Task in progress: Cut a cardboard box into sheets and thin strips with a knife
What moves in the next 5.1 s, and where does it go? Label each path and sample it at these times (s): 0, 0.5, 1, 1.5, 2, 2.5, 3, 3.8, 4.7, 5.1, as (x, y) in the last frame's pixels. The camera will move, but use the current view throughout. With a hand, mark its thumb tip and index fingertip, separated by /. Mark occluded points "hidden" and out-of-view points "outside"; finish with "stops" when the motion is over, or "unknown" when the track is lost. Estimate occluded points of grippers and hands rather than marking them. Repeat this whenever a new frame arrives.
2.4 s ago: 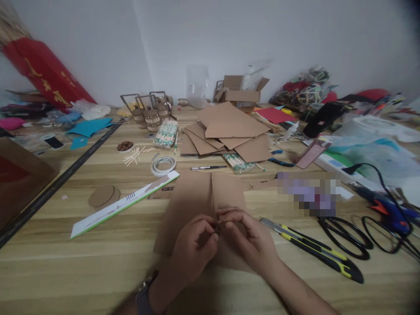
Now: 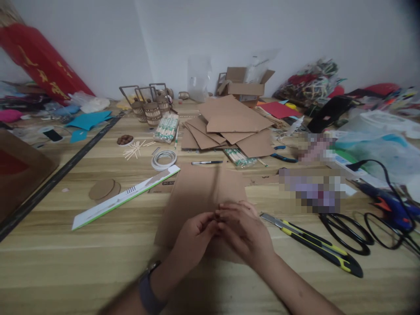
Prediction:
thin brown paper liner strip: (221, 219) (222, 215) (223, 214) (227, 213) (229, 220) (236, 212) (230, 220) (236, 227) (250, 216) (241, 218)
left hand: (223, 219)/(227, 223) (223, 221)/(227, 223) (222, 220)/(229, 219) (222, 222)/(229, 228) (224, 220)/(230, 222) (226, 225)/(232, 228) (222, 218)/(228, 217) (222, 219)/(227, 219) (225, 224)/(232, 234) (221, 218)/(228, 223)
right hand: (220, 221)/(217, 219) (224, 218)/(218, 219) (224, 218)/(219, 221) (226, 217)/(221, 218) (222, 221)/(217, 220) (229, 213)/(223, 214) (221, 222)/(215, 220) (222, 223)/(214, 222) (229, 216)/(223, 217) (222, 221)/(217, 219)

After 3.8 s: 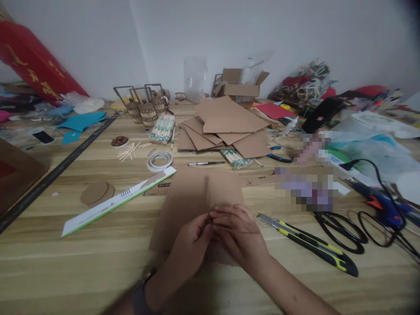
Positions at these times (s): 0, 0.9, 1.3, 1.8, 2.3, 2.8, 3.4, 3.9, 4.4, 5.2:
corrugated cardboard strip: (211, 220) (213, 222) (211, 221) (214, 222) (194, 240) (227, 197) (208, 205) (201, 209) stops
thin brown paper liner strip: (233, 229) (247, 218) (238, 220) (248, 220) (223, 220) (229, 182) (208, 185) (190, 181) (189, 185) (190, 185)
left hand: (219, 221)/(224, 220) (222, 227)/(229, 236) (218, 221)/(225, 226) (219, 225)/(224, 235) (212, 235)/(211, 253) (215, 217)/(213, 230) (215, 221)/(213, 225) (207, 212)/(206, 213) (210, 212)/(203, 213) (211, 213)/(203, 217)
right hand: (219, 225)/(210, 225) (226, 218)/(220, 219) (219, 223)/(213, 221) (224, 219)/(219, 219) (225, 219)/(216, 198) (227, 206)/(225, 216) (214, 217)/(211, 215) (215, 227)/(207, 221) (218, 225)/(208, 222) (217, 225)/(211, 224)

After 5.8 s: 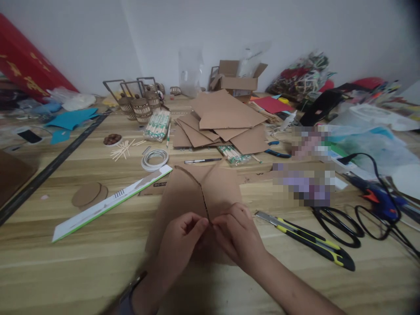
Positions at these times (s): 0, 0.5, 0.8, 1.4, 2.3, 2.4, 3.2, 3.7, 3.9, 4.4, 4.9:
corrugated cardboard strip: (206, 211) (210, 212) (209, 210) (209, 212) (205, 211) (204, 212) (208, 214) (205, 216) (205, 215) (207, 219) (209, 222)
thin brown paper liner strip: (201, 184) (217, 181) (213, 185) (208, 184) (200, 187) (200, 186) (202, 182) (201, 183) (197, 184) stops
left hand: (210, 219)/(208, 233) (207, 227)/(211, 233) (205, 226)/(206, 234) (205, 229)/(208, 236) (204, 228)/(208, 237) (204, 228)/(208, 237) (209, 227)/(209, 232) (205, 227)/(205, 234) (204, 226)/(205, 233) (205, 226)/(205, 232) (205, 231)/(207, 237)

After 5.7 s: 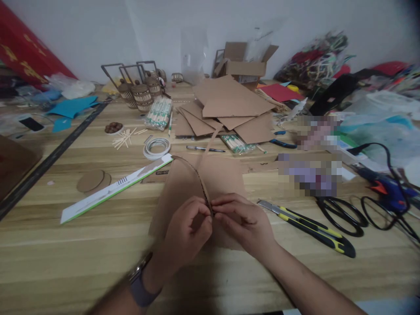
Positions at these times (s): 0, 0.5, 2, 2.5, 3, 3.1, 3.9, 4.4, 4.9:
thin brown paper liner strip: (198, 169) (205, 173) (203, 178) (203, 173) (224, 179) (224, 177) (208, 178) (215, 174) (217, 174)
left hand: (206, 216)/(209, 223) (207, 212)/(214, 214) (206, 214)/(211, 217) (212, 216)/(213, 215) (210, 221)/(212, 229) (207, 219)/(209, 226) (212, 218)/(213, 220) (212, 210)/(221, 206) (216, 212)/(223, 207)
right hand: (216, 213)/(213, 214) (220, 209)/(215, 212) (215, 211)/(213, 206) (223, 210)/(215, 210) (223, 212)/(218, 217) (220, 214)/(217, 215) (223, 209)/(218, 212) stops

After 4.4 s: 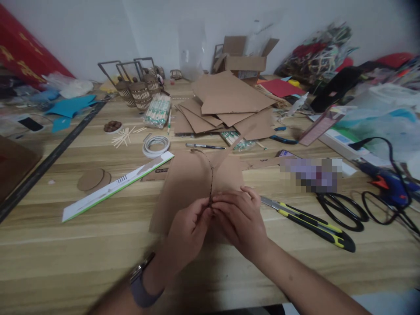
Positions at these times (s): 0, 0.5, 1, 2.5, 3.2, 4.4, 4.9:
thin brown paper liner strip: (214, 171) (215, 171) (219, 174) (218, 173) (209, 175) (241, 181) (217, 185)
left hand: (211, 206)/(220, 203) (216, 209)/(222, 203) (213, 207)/(223, 207) (215, 206)/(223, 203) (216, 206)/(222, 206) (208, 208)/(214, 204) (205, 202)/(202, 216)
right hand: (220, 207)/(211, 209) (223, 208)/(217, 211) (225, 206)/(217, 208) (223, 209)/(214, 210) (219, 211)/(211, 211) (222, 200)/(218, 202) (214, 207)/(217, 222)

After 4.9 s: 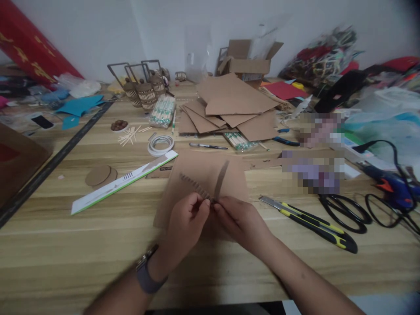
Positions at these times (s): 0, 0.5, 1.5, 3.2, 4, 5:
corrugated cardboard strip: (211, 201) (211, 201) (217, 212) (199, 208) (227, 215) (140, 179)
thin brown paper liner strip: (220, 183) (214, 180) (219, 190) (100, 206) (112, 212) (112, 212)
rectangular cardboard sheet: (204, 189) (204, 189) (204, 189) (198, 196) (214, 202) (216, 200)
left hand: (208, 198)/(205, 212) (208, 199)/(205, 211) (211, 205)/(208, 215) (104, 183)/(99, 186) (193, 221)/(199, 204) (184, 234)/(185, 208)
right hand: (217, 203)/(219, 218) (217, 205)/(212, 205) (220, 200)/(220, 203) (198, 246)/(198, 232) (235, 223)/(234, 222) (299, 219)/(294, 206)

